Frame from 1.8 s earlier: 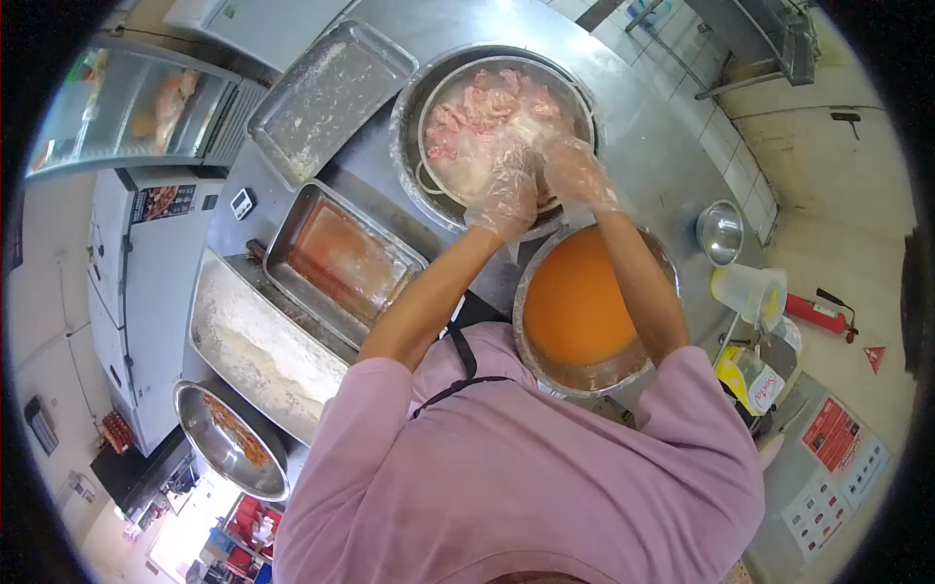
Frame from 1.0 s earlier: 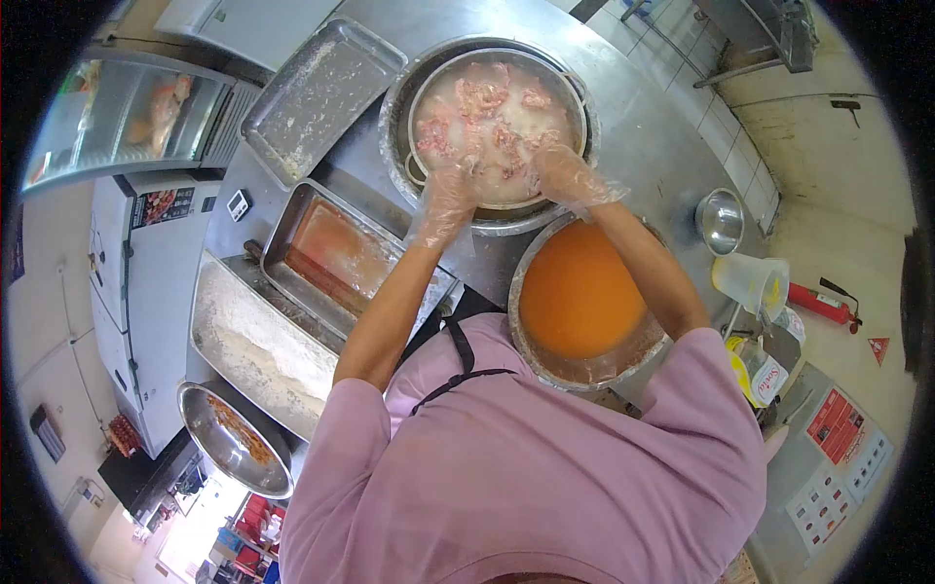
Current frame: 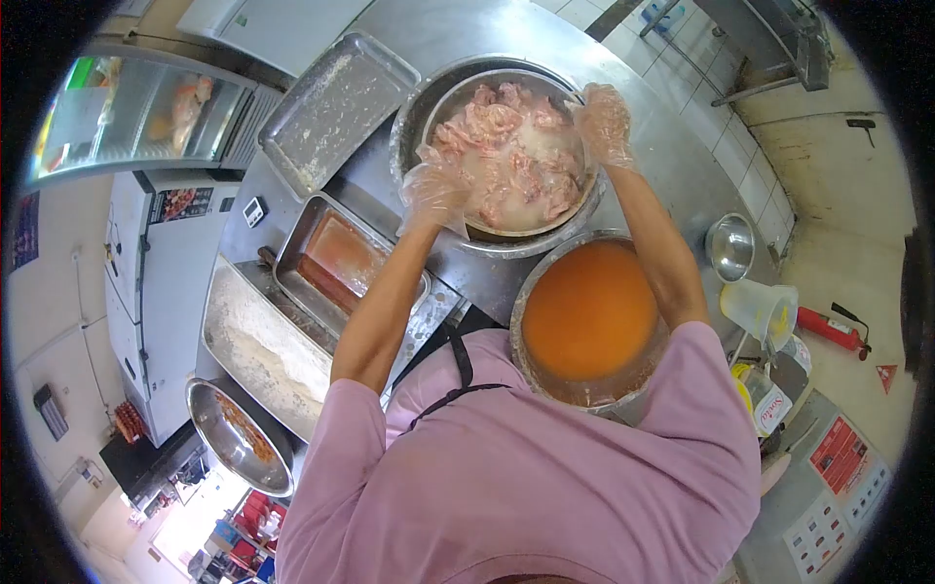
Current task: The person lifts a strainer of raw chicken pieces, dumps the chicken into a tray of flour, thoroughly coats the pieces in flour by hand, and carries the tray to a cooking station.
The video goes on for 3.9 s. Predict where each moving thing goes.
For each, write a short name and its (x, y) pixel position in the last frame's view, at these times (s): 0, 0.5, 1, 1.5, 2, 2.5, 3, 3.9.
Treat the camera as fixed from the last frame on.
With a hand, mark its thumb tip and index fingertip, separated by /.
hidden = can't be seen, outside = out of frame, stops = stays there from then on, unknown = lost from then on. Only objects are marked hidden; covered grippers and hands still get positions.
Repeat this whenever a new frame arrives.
round metal strainer with handles: (510, 152) (499, 154) (491, 166) (509, 162) (517, 169) (514, 165) (508, 149) (514, 149)
pile of raw chicken pieces: (505, 152) (489, 157) (482, 172) (496, 169) (506, 176) (503, 172) (504, 153) (505, 156)
left hand: (471, 170)/(430, 157) (437, 196)/(434, 200) (418, 234)/(425, 223) (404, 215)/(420, 205) (424, 212)/(423, 197) (417, 194)/(419, 187) (397, 166)/(406, 164) (399, 149)/(406, 157)
right hand: (581, 104)/(589, 99) (561, 95)/(580, 89) (529, 87)/(551, 81) (562, 90)/(585, 92) (584, 111)/(603, 115) (593, 113)/(610, 118) (610, 105)/(616, 112) (621, 109)/(628, 121)

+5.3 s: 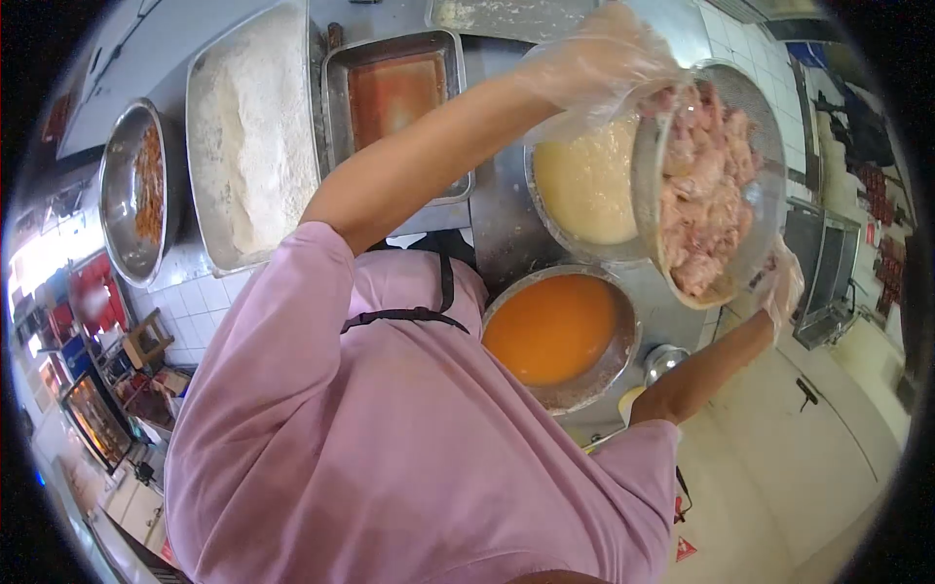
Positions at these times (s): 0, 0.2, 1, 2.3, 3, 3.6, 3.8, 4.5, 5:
round metal strainer with handles: (710, 185) (714, 184) (659, 172) (229, 33) (235, 45) outside (604, 115) (623, 167) (623, 167)
pile of raw chicken pieces: (704, 185) (713, 183) (657, 176) (254, 49) (270, 92) stops
left hand: (676, 85)/(664, 81) (685, 67)/(674, 77) (589, 91)/(575, 98) (158, 118)/(150, 124) (151, 121)/(146, 122) outside (499, 37)/(498, 43) (561, 105)/(549, 53) (221, 162)/(219, 145)
right hand: (781, 243)/(772, 249) (783, 237)/(777, 241) (740, 210)/(736, 226) (267, 11)/(267, 7) (281, 23)/(277, 17) outside (711, 161)/(717, 153) (734, 223)/(761, 230) (262, 172)/(270, 154)

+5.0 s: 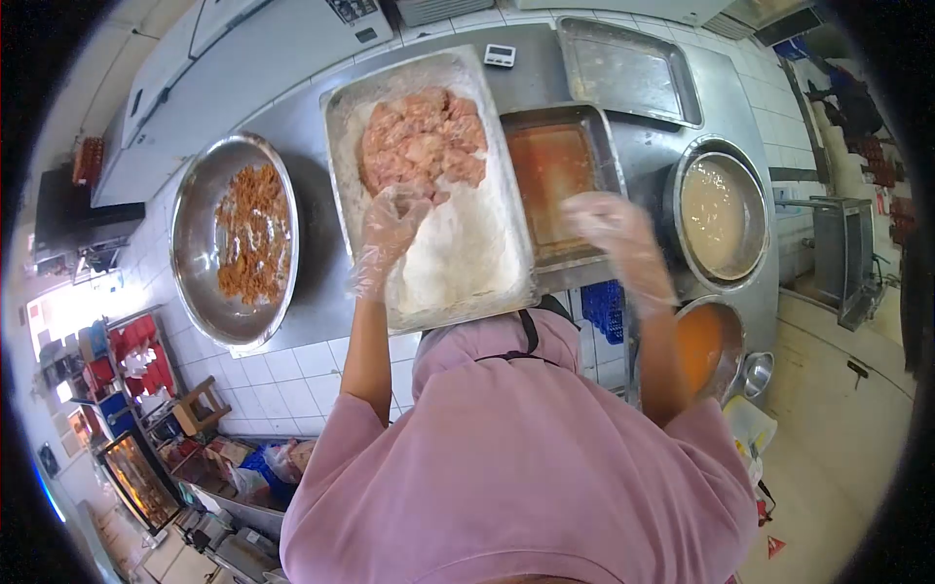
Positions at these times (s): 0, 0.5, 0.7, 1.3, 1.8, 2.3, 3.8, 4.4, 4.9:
left hand: (431, 208)/(417, 189) (437, 252)/(419, 233) (446, 260)/(428, 250) (406, 211)/(429, 209) (387, 149)/(394, 144) (370, 121)/(374, 117) (418, 226)/(439, 223) (413, 204)/(398, 206) (440, 272)/(432, 263)
right hand: (583, 220)/(573, 205) (444, 235)/(456, 223) (442, 247)/(459, 244) (445, 207)/(428, 212) (421, 118)/(408, 125) (426, 81)/(422, 94) (437, 218)/(430, 223) (474, 202)/(482, 197) (444, 261)/(455, 260)

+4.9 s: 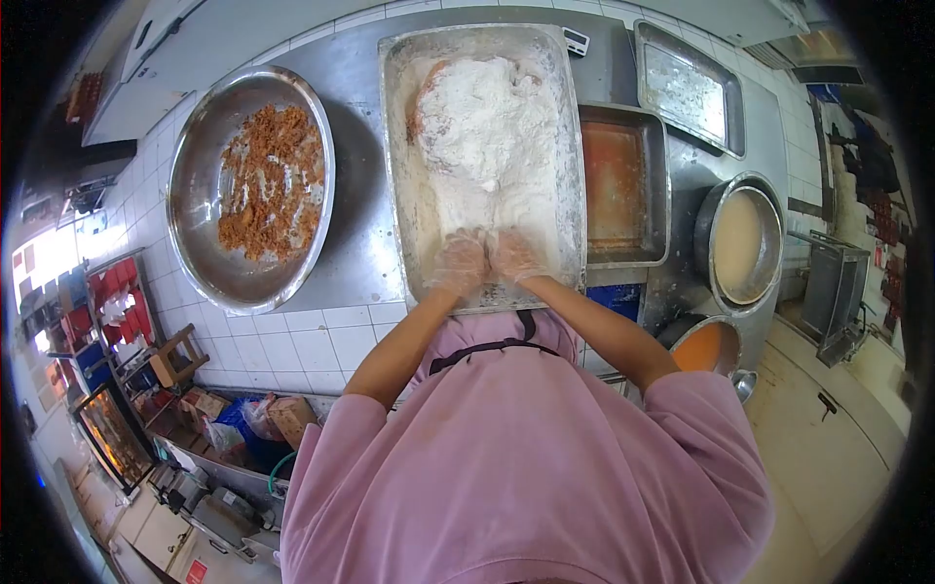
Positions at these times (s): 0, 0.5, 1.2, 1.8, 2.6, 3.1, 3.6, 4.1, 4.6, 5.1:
pile of raw chicken pieces: (481, 117) (481, 117) (481, 117) (463, 106) (461, 110) (462, 125) (468, 132) (475, 152) (474, 158) (477, 170)
left hand: (485, 254)/(475, 242) (492, 256)/(490, 258) (414, 111)/(433, 94) (426, 131)/(454, 120) (443, 140)/(464, 137) (457, 133)/(483, 133) (456, 181)/(432, 179) (467, 178)/(482, 183) (473, 227)/(467, 235) (483, 213)/(496, 225)
right hand: (489, 242)/(497, 242) (494, 242)/(495, 248) (470, 80)/(450, 92) (454, 82)/(475, 69) (487, 80)/(508, 73) (498, 100)/(487, 115) (519, 146)/(525, 152) (498, 156)/(477, 169) (516, 190)/(530, 195) (505, 203)/(496, 209)

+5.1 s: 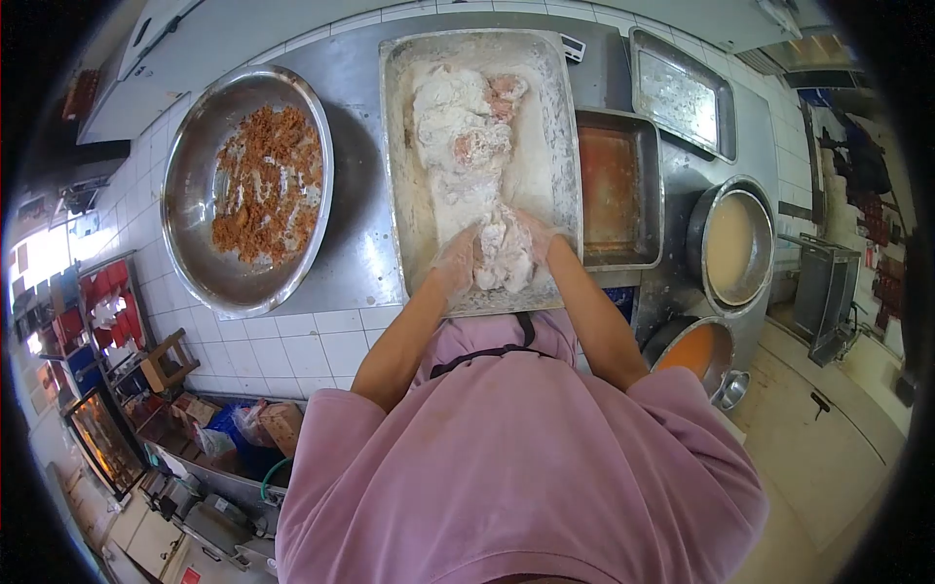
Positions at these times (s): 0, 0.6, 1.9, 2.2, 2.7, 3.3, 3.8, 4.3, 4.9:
pile of raw chicken pieces: (476, 172) (472, 156) (465, 129) (466, 129) (482, 160) (474, 151) (490, 167) (494, 166) (479, 146)
left hand: (481, 216)/(493, 228) (447, 173)/(431, 175) (414, 120)/(430, 113) (418, 107)/(443, 103) (445, 156)/(434, 158) (424, 143)/(436, 132) (451, 172)/(428, 175) (445, 150)/(454, 142) (435, 138)/(433, 149)
right hand: (501, 207)/(492, 213) (526, 151)/(534, 156) (443, 81)/(461, 75) (445, 74)/(444, 85) (448, 91)/(438, 78) (442, 110)/(422, 101) (469, 84)/(479, 70) (482, 104)/(484, 111) (479, 78)/(486, 73)

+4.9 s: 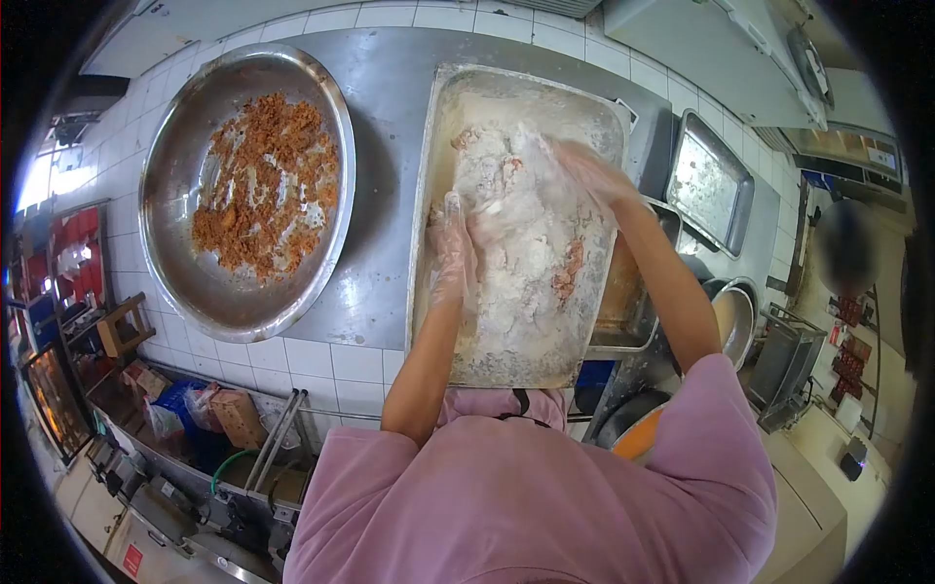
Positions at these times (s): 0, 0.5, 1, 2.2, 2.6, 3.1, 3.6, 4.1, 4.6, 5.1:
pile of raw chicken pieces: (519, 219) (515, 206) (518, 213) (509, 242) (519, 240) (510, 244) (512, 246) (512, 240) (510, 249) (512, 263)
left hand: (478, 203)/(465, 204) (482, 155)/(499, 156) (492, 185)/(447, 175) (475, 253)/(448, 234) (488, 187)/(499, 183) (475, 268)/(454, 276) (480, 249)/(492, 258) (490, 239)/(513, 237) (472, 289)/(459, 289) (502, 291)/(536, 291)
right hand: (546, 150)/(548, 139) (505, 123)/(504, 140) (510, 144)/(529, 130) (499, 172)/(507, 165) (511, 159)/(492, 170) (526, 152)/(549, 145) (519, 182)/(534, 192) (529, 194)/(517, 207) (549, 197)/(550, 184) (521, 225)/(508, 222)

